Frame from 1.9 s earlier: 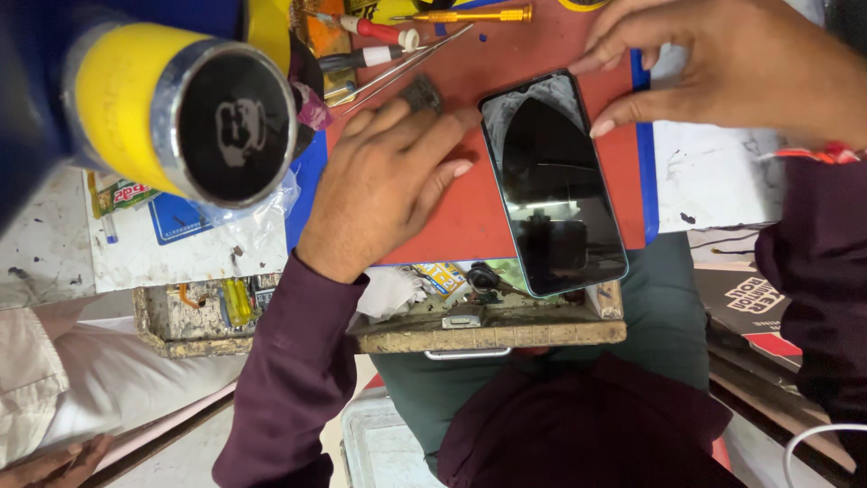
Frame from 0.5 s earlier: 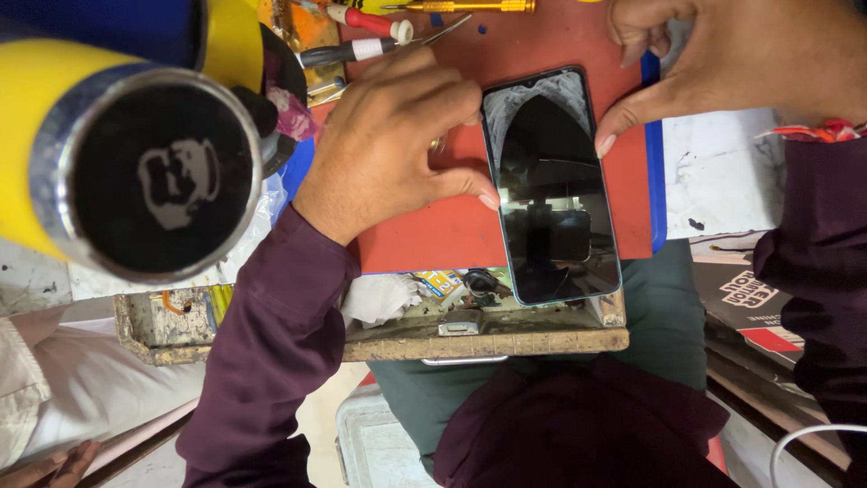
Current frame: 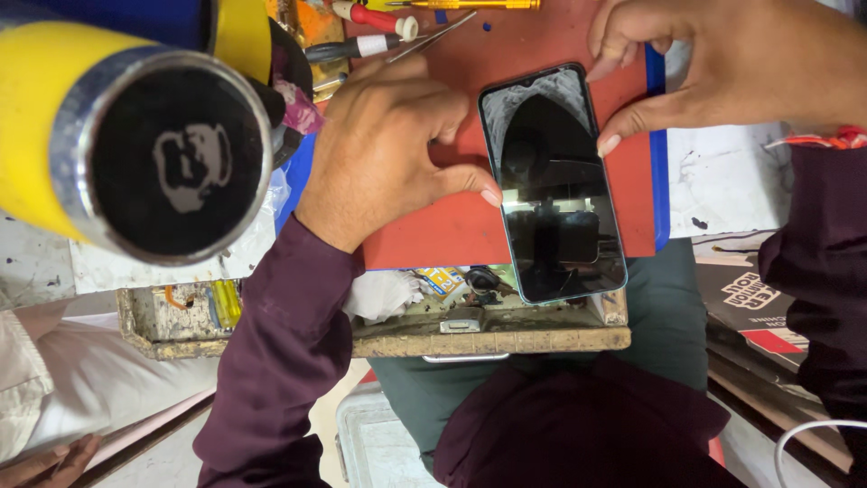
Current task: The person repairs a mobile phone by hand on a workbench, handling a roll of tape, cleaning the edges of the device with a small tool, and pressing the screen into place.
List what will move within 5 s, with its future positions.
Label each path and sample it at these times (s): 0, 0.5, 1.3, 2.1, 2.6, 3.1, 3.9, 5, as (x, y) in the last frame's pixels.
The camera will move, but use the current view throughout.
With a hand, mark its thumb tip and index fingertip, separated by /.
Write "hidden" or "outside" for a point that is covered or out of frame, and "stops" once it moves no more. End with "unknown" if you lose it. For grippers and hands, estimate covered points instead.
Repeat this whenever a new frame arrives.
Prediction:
left hand: (492, 205)/(431, 140) (490, 201)/(439, 139) (495, 197)/(436, 147) (493, 207)/(460, 144) (495, 201)/(441, 156) (495, 198)/(429, 160) (493, 193)/(462, 123) (494, 190)/(430, 159)
right hand: (611, 146)/(613, 63) (600, 145)/(627, 77) (610, 155)/(628, 84) (612, 165)/(639, 80) (613, 166)/(629, 83) (609, 167)/(616, 81) (621, 163)/(700, 82) (618, 174)/(616, 85)

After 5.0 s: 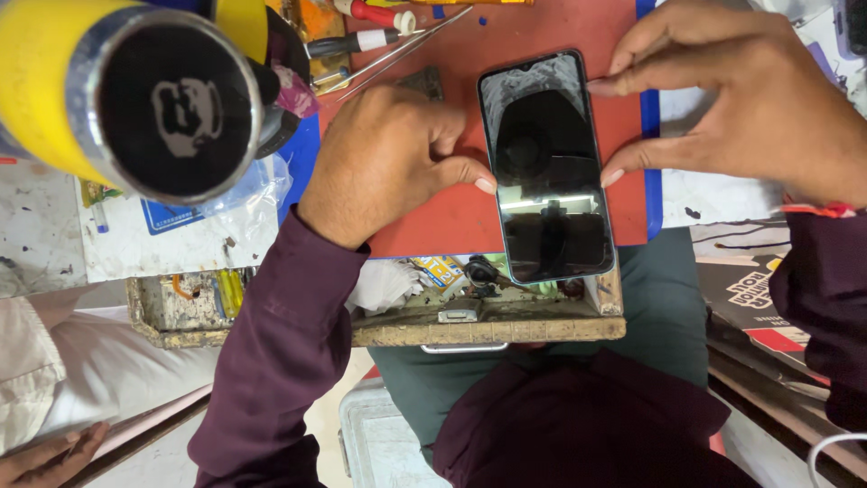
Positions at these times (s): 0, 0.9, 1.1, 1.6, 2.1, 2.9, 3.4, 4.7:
black-screen smartphone: (546, 168) (548, 173) (546, 174) (546, 166) (542, 168) (538, 171) (547, 168) (549, 186)
left hand: (493, 188)/(431, 157) (495, 191)/(459, 111) (494, 193)/(452, 139) (491, 189)/(431, 157) (482, 188)/(437, 109) (438, 143)/(400, 141) (619, 202)/(520, 150) (584, 251)/(484, 149)
right hand: (617, 174)/(614, 86) (615, 176)/(668, 109) (614, 172)/(644, 89) (611, 172)/(633, 88) (610, 171)/(624, 89) (608, 181)/(620, 102) (605, 96)/(625, 75) (551, 31)/(555, 17)

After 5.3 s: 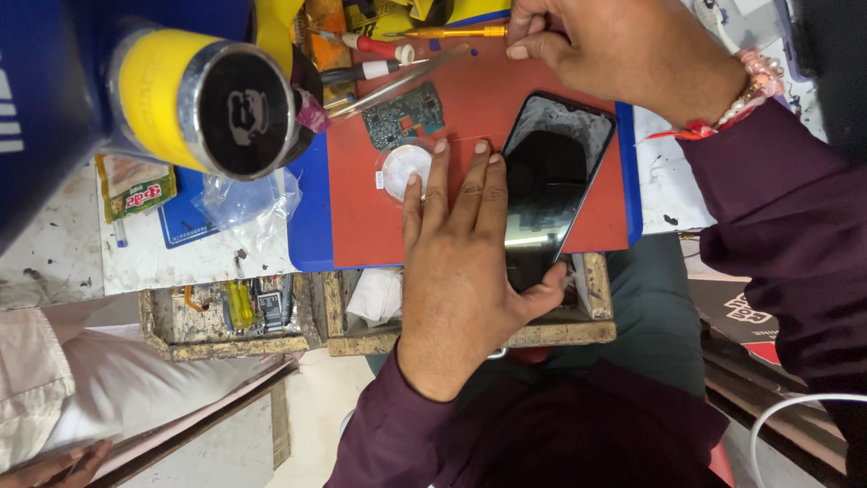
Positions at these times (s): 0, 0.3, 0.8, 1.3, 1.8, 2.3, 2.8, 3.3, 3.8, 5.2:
black-screen smartphone: (545, 190) (544, 191) (542, 198) (534, 218) (534, 218) (534, 218) (534, 218) (534, 218) (546, 192) (493, 204)
small round spool of gold wire: (409, 172) (411, 168) (407, 170) (409, 183) (381, 224) (315, 274) (257, 273) (328, 201) stops
left hand: (553, 271)/(489, 161) (547, 274)/(493, 159) (542, 277)/(494, 161) (408, 238)/(426, 172) (409, 248)/(355, 190) (344, 295)/(279, 257) (212, 271)/(244, 235) (377, 199)/(299, 150) (582, 222)/(508, 131) (505, 246)/(479, 125)
right hand: (526, 41)/(527, 33) (524, 29)/(526, 31) (526, 7)/(535, 3) outside (802, 71)/(769, 108) (582, 344)/(585, 336) (595, 398)/(565, 392) (654, 241)/(667, 206) (588, 126)/(597, 112) (591, 190)/(575, 152)

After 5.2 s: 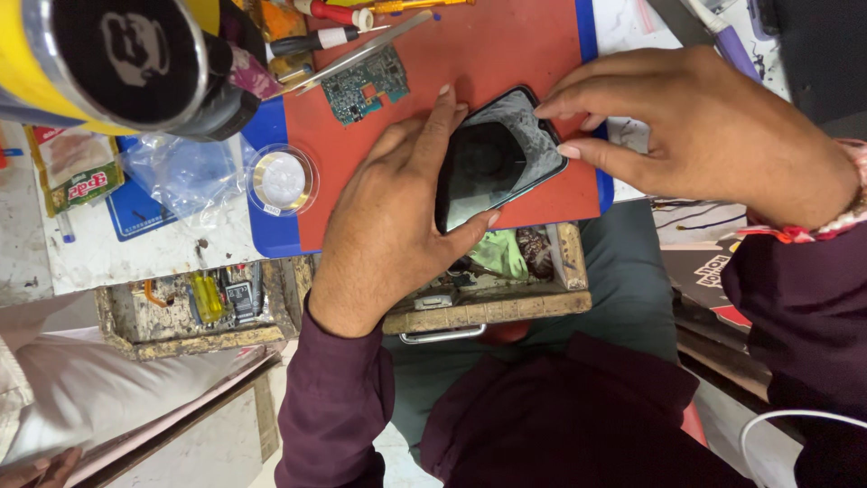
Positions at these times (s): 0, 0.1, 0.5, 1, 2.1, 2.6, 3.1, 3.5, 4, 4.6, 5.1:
black-screen smartphone: (470, 174) (468, 173) (469, 171) (470, 172) (472, 169) (476, 172) (482, 169) stops
left hand: (485, 218)/(450, 84) (484, 217)/(448, 84) (484, 218)/(452, 85) (484, 217)/(455, 86) (493, 222)/(456, 76) (495, 225)/(471, 80) (498, 219)/(476, 91) (498, 216)/(476, 91) (498, 218)/(485, 96) (499, 226)/(479, 92) (496, 229)/(477, 95)
right hand: (572, 152)/(554, 112) (572, 155)/(555, 112) (565, 155)/(550, 108) (577, 128)/(568, 105) (577, 148)/(577, 99) (573, 149)/(574, 115) (598, 172)/(587, 152) (599, 169)/(584, 151) (577, 164)/(580, 153) (576, 162)/(578, 154) (585, 161)/(578, 155)

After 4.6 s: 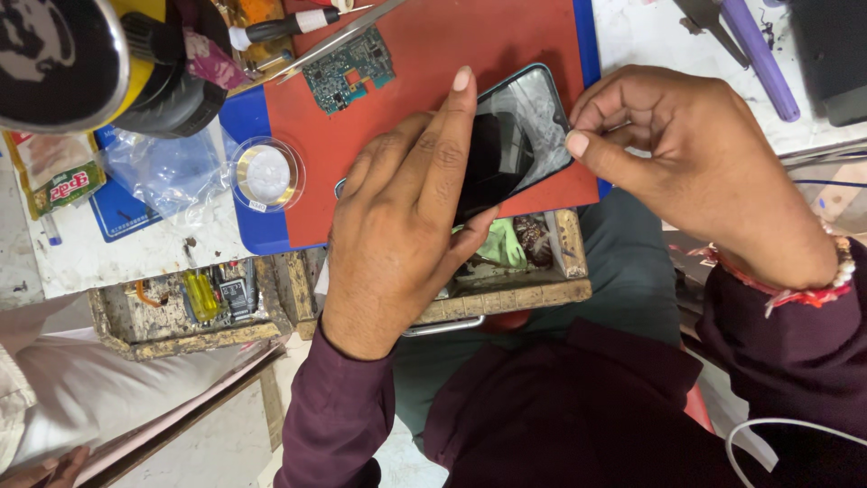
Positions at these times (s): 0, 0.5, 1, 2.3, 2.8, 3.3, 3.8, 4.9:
right hand: (573, 145)/(575, 136) (583, 143)/(575, 137) (648, 84)/(661, 70) (571, 144)/(589, 137) (607, 134)/(623, 127) (602, 125)/(602, 102) (588, 133)/(570, 109) (580, 142)/(572, 122)

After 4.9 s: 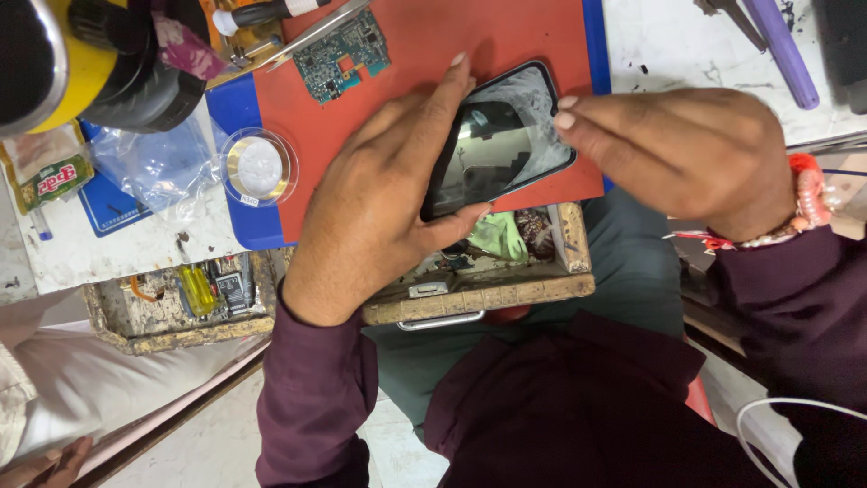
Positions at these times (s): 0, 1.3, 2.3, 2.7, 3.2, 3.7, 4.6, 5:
right hand: (579, 134)/(571, 113) (602, 149)/(599, 123) (586, 182)/(587, 124) (587, 163)/(623, 145) (593, 160)/(633, 147) (599, 155)/(590, 140) (608, 129)/(561, 111) (570, 158)/(553, 137)

